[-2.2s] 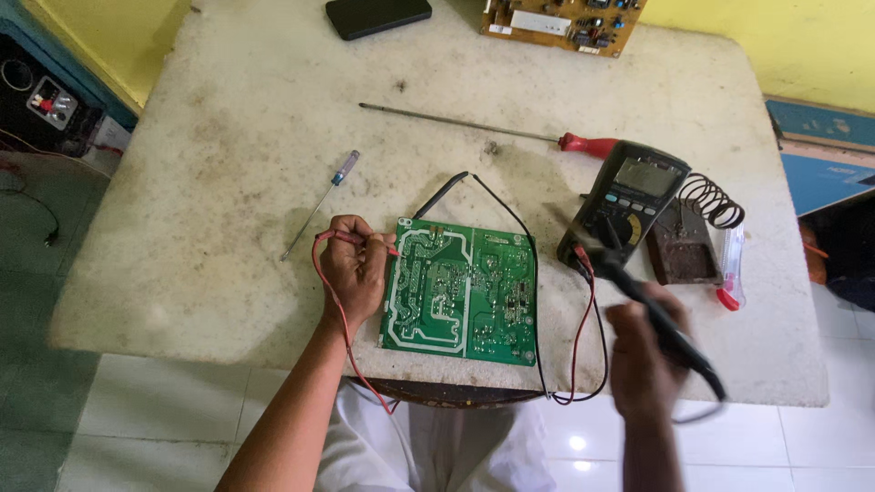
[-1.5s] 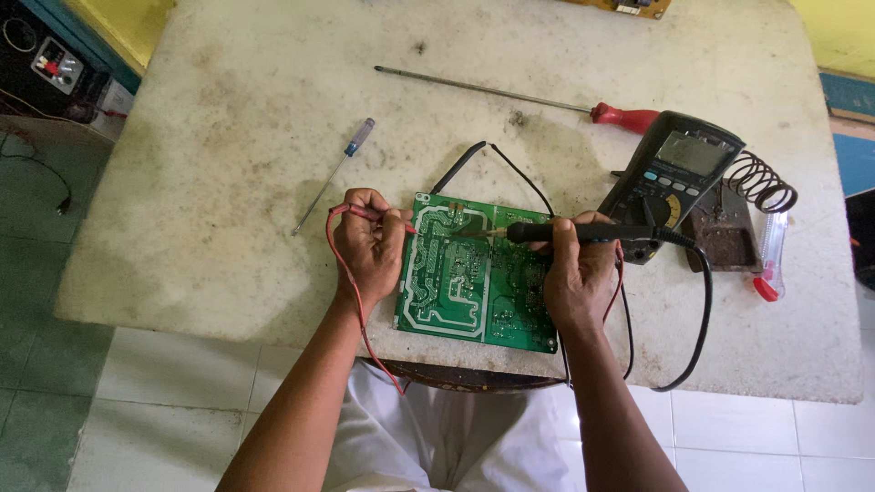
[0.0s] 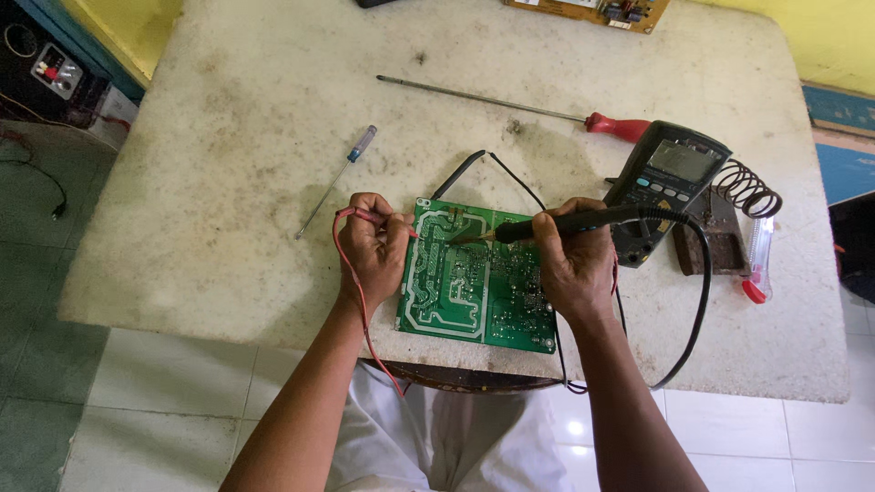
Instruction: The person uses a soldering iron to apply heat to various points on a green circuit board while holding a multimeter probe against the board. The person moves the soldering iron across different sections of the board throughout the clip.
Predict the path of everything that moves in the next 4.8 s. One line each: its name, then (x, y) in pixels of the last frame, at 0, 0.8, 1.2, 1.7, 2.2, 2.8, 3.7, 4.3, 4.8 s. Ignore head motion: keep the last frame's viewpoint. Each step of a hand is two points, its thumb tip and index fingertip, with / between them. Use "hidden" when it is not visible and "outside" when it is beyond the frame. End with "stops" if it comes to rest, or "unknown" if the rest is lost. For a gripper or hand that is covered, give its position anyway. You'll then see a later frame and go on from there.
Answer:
black soldering iron: (552, 225) (535, 213) (536, 209) (537, 212) (537, 213) (558, 221) stops
right hand: (547, 217)/(565, 212) (529, 195)/(548, 207) (525, 189)/(543, 207) (530, 195)/(548, 206) (531, 199)/(549, 207) (552, 203)/(576, 204) (548, 200)/(572, 206) stops

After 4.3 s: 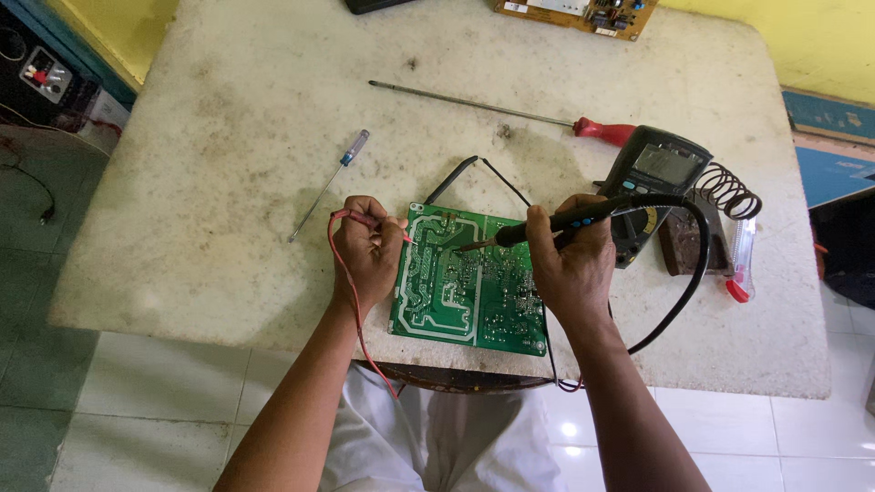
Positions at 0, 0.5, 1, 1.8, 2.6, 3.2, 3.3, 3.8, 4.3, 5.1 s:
black soldering iron: (544, 225) (545, 226) (545, 226) (556, 269) (522, 298) (518, 301) (516, 301) (516, 303) (516, 303) (518, 311)
red multimeter probe: (373, 223) (374, 223) (374, 225) (393, 216) (378, 227) stops
left hand: (391, 219)/(384, 219) (391, 220)/(384, 218) (393, 221)/(384, 219) (428, 224)/(416, 233) (395, 230)/(381, 218) (395, 230)/(388, 203) stops
right hand: (539, 209)/(563, 214) (538, 208)/(561, 213) (537, 208)/(562, 214) (547, 253)/(552, 264) (519, 285)/(514, 278) (514, 280)/(508, 291) (515, 281)/(508, 290) (514, 284)/(508, 294) (515, 283)/(508, 294) (527, 297)/(533, 270)

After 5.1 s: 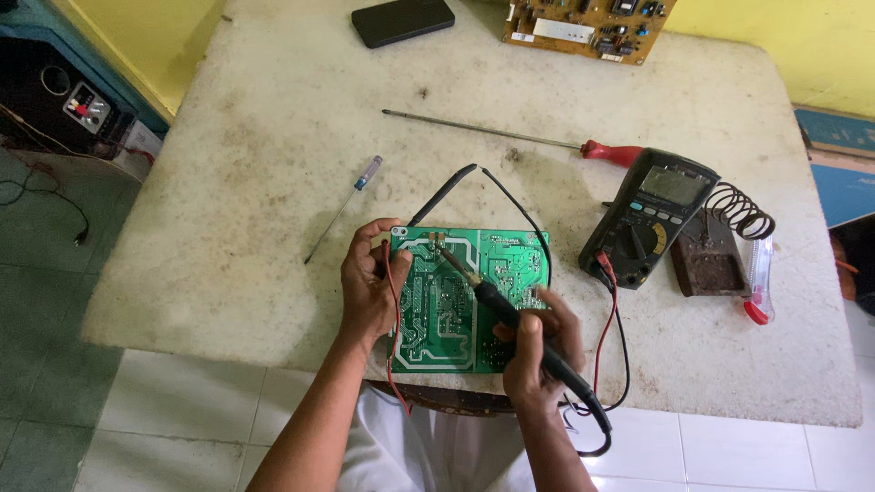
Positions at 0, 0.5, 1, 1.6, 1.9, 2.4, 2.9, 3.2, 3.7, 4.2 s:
black soldering iron: (526, 332) (554, 347) (556, 348) (556, 341) (558, 342) (558, 340) (556, 341) (555, 343) (511, 363) (516, 362)
red multimeter probe: (386, 251) (385, 252) (384, 252) (381, 252) (381, 254) (380, 253) (381, 253) (381, 254) (376, 252) (372, 264)
right hand: (535, 318)/(541, 292) (550, 345)/(564, 338) (558, 337)/(558, 334) (566, 326)/(550, 337) (568, 325)/(548, 347) (565, 321)/(548, 344) (563, 323)/(547, 342) (560, 324)/(549, 337) (503, 357)/(512, 341) (517, 343)/(508, 335)

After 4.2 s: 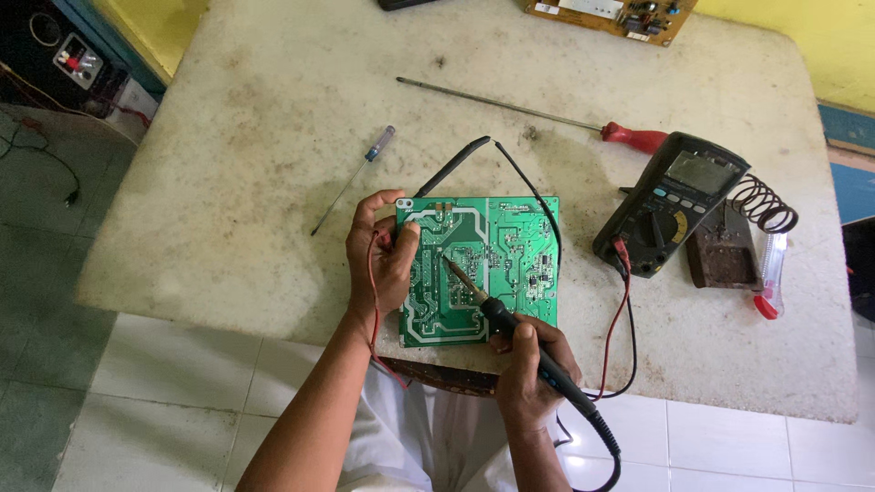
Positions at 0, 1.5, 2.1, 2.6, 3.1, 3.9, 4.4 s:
right hand: (529, 326)/(518, 318) (529, 350)/(514, 319) (501, 332)/(507, 323) (498, 314)/(500, 310) (493, 308)/(496, 309) (509, 327)/(507, 329) (503, 322)/(501, 324)

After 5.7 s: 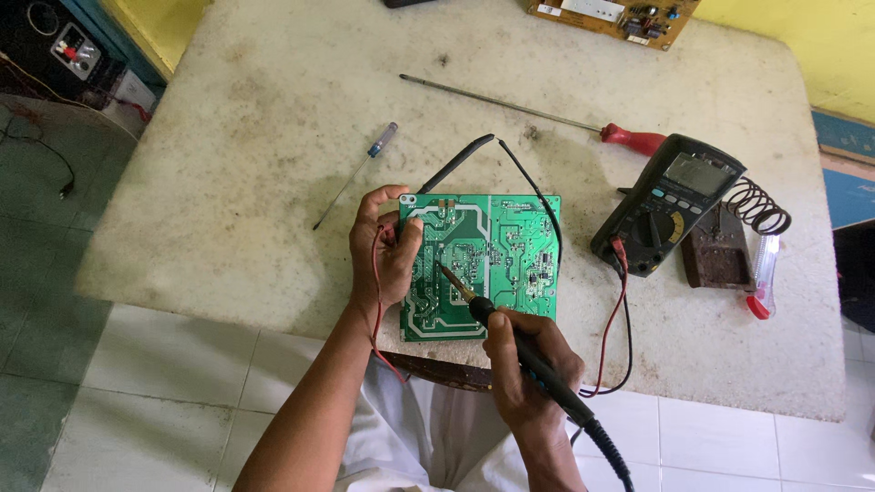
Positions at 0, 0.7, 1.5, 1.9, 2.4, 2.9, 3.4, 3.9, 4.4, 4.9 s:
black soldering iron: (521, 348) (517, 351) (515, 356) (515, 356) (512, 370) (511, 370) (510, 370) (511, 370) stops
right hand: (501, 318)/(497, 316) (501, 324)/(499, 321) (494, 324)/(494, 322) (494, 325)/(496, 321) (499, 343)/(500, 335) stops

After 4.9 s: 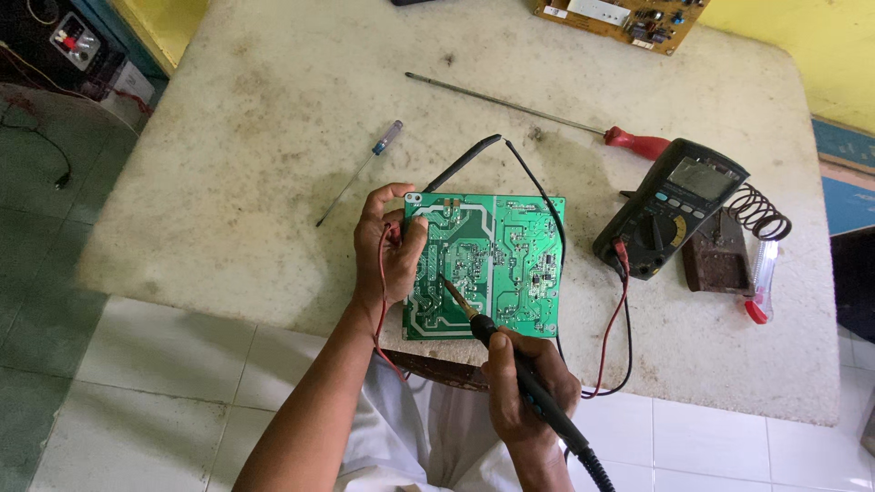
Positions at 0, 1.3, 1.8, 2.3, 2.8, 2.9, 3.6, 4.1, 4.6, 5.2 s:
right hand: (503, 337)/(501, 337) (501, 343)/(501, 337) (508, 347)/(505, 349) (509, 344)/(500, 359) (508, 344)/(499, 359) (507, 342)/(499, 362) (502, 353)/(500, 350) stops

